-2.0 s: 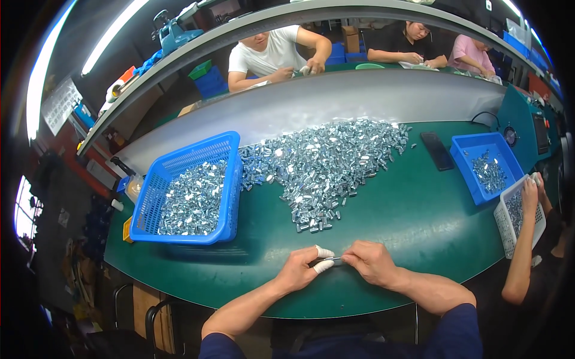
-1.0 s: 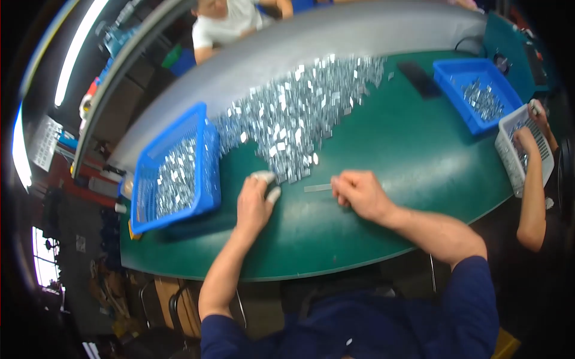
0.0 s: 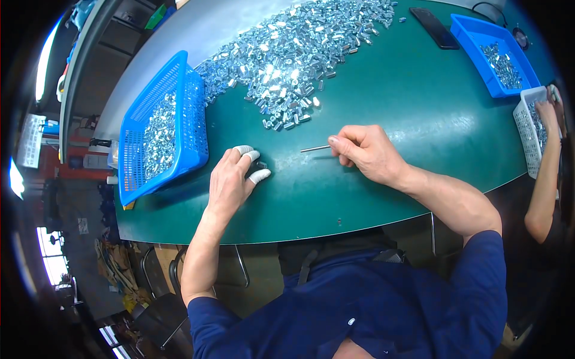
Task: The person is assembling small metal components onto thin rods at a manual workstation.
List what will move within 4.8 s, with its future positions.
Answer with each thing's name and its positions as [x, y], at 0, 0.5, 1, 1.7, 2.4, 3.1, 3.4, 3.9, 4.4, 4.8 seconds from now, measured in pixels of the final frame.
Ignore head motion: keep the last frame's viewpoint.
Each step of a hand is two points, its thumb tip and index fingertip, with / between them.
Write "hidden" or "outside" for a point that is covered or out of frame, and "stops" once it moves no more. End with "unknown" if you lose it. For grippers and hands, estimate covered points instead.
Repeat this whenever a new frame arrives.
thin metal rod: [316, 148] [309, 158] [321, 162] [325, 135] [319, 140] [322, 156] [331, 160] [324, 161] [327, 160] [321, 160]
small silver metal sleeve: [261, 164] [289, 160] [312, 164] hidden hidden hidden hidden hidden hidden hidden
small silver metal sleeve: hidden hidden hidden hidden [263, 137] [306, 157] [323, 163] [315, 161] [319, 162] [312, 162]
left hand: [260, 170]/[259, 156] [288, 170]/[286, 159] [313, 171]/[312, 162] [226, 149]/[220, 144] [262, 143]/[259, 132] [305, 160]/[302, 150] [320, 167]/[320, 157] [317, 167]/[316, 156] [319, 166]/[317, 157] [314, 168]/[311, 160]
right hand: [331, 140]/[337, 155] [326, 159]/[329, 157] [327, 159]/[335, 164] [342, 120]/[347, 149] [336, 138]/[340, 151] [337, 155]/[337, 155] [335, 155]/[340, 166] [330, 161]/[334, 164] [331, 156]/[337, 157] [327, 158]/[332, 162]

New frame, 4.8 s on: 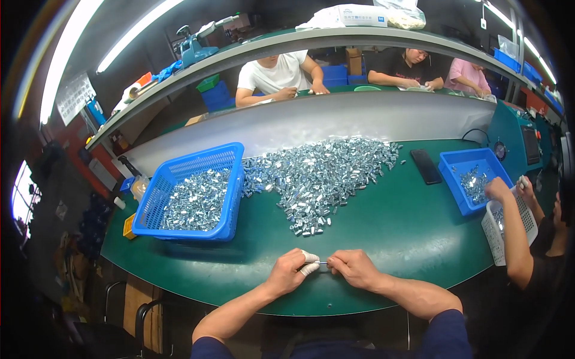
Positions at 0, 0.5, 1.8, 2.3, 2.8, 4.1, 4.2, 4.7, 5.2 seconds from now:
thin metal rod: [323, 262] [318, 255] [319, 250] [325, 253] [324, 257] [327, 253] [326, 251] [322, 249] [327, 255]
small silver metal sleeve: hidden hidden [301, 247] [313, 253] [317, 260] hidden hidden hidden hidden
small silver metal sleeve: hidden hidden [284, 233] [284, 233] [284, 233] [284, 233] [284, 233] [310, 250] [325, 255]
left hand: [317, 266]/[316, 260] [271, 248]/[269, 246] [297, 248]/[298, 242] [311, 255]/[311, 248] [314, 261]/[316, 257] [226, 206]/[220, 200] [256, 223]/[248, 218] [301, 257]/[302, 251] [320, 259]/[322, 253]
right hand: [328, 260]/[330, 265] [329, 260]/[336, 259] [332, 255]/[335, 253] [334, 254]/[335, 257] [329, 258]/[331, 259] [340, 244]/[344, 262] [339, 246]/[342, 261] [334, 249]/[334, 251] [333, 251]/[335, 264]

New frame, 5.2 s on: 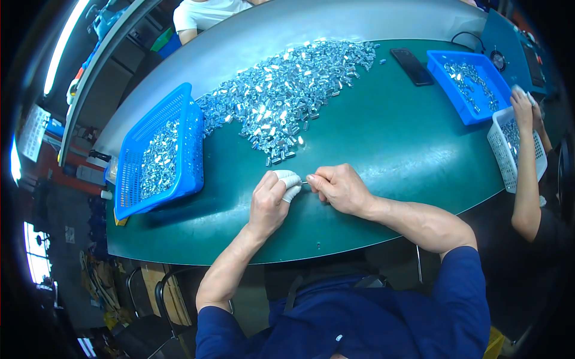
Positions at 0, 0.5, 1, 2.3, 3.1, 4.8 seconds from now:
small silver metal sleeve: [299, 184] [277, 192] hidden hidden hidden hidden
left hand: [298, 189]/[297, 181] [273, 197]/[271, 191] [248, 165]/[246, 153] [295, 194]/[290, 188] [303, 199]/[300, 188] unknown
right hand: [310, 177]/[317, 192] [310, 181]/[319, 195] [314, 171]/[319, 183] [317, 181]/[320, 190] [310, 190]/[313, 189] [311, 184]/[314, 180]

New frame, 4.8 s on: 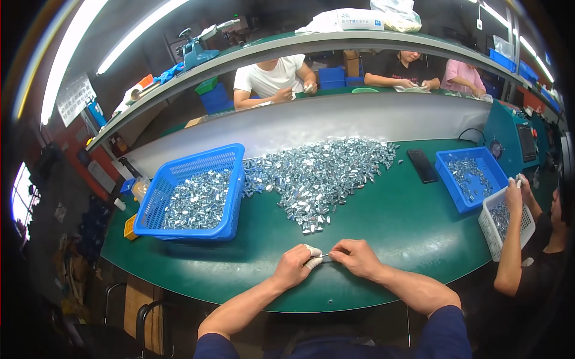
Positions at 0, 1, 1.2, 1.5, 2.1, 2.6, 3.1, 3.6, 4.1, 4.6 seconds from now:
thin metal rod: [326, 255] [326, 261] [325, 260] [320, 255] [326, 237] [323, 248] [324, 248] [327, 248] [328, 254] [327, 254]
small silver metal sleeve: hidden [321, 262] [318, 262] [303, 257] hidden hidden hidden hidden hidden hidden
small silver metal sleeve: hidden hidden hidden hidden hidden [305, 245] [311, 250] [316, 251] [321, 257] [319, 257]
right hand: [331, 255]/[333, 252] [331, 258]/[335, 266] [331, 260]/[333, 262] [335, 255]/[334, 255] [340, 237]/[339, 240] [336, 248]/[335, 250] [336, 247]/[335, 248] [338, 245]/[337, 251] [332, 253]/[333, 259] [332, 257]/[334, 254]

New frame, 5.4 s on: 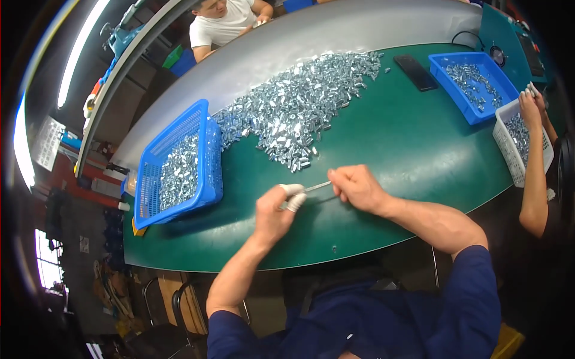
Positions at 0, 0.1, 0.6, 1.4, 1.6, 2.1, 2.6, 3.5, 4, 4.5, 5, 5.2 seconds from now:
thin metal rod: [318, 186] [322, 175] [317, 177] [318, 187] [319, 185] [322, 194] [320, 191] [317, 195] [320, 172] [314, 178] [319, 177] [320, 181]
small silver metal sleeve: hidden hidden hidden hidden hidden hidden hidden hidden hidden [285, 172] [303, 181] [309, 184]
left hand: [300, 196]/[296, 190] [264, 187]/[260, 181] [287, 182]/[286, 169] [304, 197]/[304, 188] [306, 197]/[306, 187] [317, 202]/[319, 189] [316, 197]/[315, 188] [304, 201]/[304, 192] [247, 169]/[244, 154] [287, 176]/[284, 170] [300, 186]/[300, 177] [306, 189]/[306, 180]
right hand: [329, 174]/[337, 195] [332, 165]/[339, 186] [331, 166]/[335, 185] [330, 182]/[333, 186] [330, 182]/[332, 183] [326, 190]/[332, 194] [321, 190]/[328, 197] [325, 187]/[334, 202] [333, 167]/[337, 186] [327, 176]/[331, 186] [332, 174]/[334, 179] [330, 177]/[332, 184]

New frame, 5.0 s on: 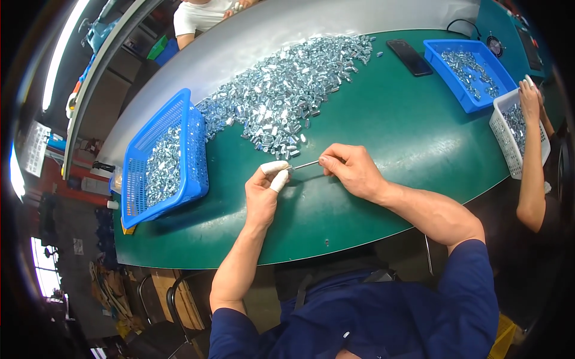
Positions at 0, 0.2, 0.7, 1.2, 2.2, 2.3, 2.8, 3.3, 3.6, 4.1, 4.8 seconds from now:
thin metal rod: [306, 164] [308, 168] [311, 176] [311, 178] [309, 173] [309, 176] [310, 176] [310, 177] [312, 184] [317, 191] [319, 186]
small silver metal sleeve: [289, 169] [296, 172] [300, 177] [307, 179] [304, 175] [304, 177] [304, 177] [306, 179] [307, 186] [309, 192] [314, 190]
left hand: [286, 174]/[286, 164] [293, 177]/[293, 168] [299, 182]/[299, 175] [305, 184]/[307, 176] [305, 180]/[305, 172] [305, 180]/[306, 172] [301, 179]/[303, 170] [303, 182]/[304, 173] [308, 191]/[310, 181] [312, 195]/[312, 186] [317, 195]/[314, 185]
right hand: [321, 160]/[322, 165] [319, 164]/[321, 171] [317, 170]/[328, 192] [313, 176]/[322, 186] [314, 175]/[315, 170] [316, 175]/[315, 170] [314, 178]/[316, 175] [314, 176]/[316, 176] [319, 184]/[322, 185] [325, 194]/[327, 192] [323, 182]/[327, 187]

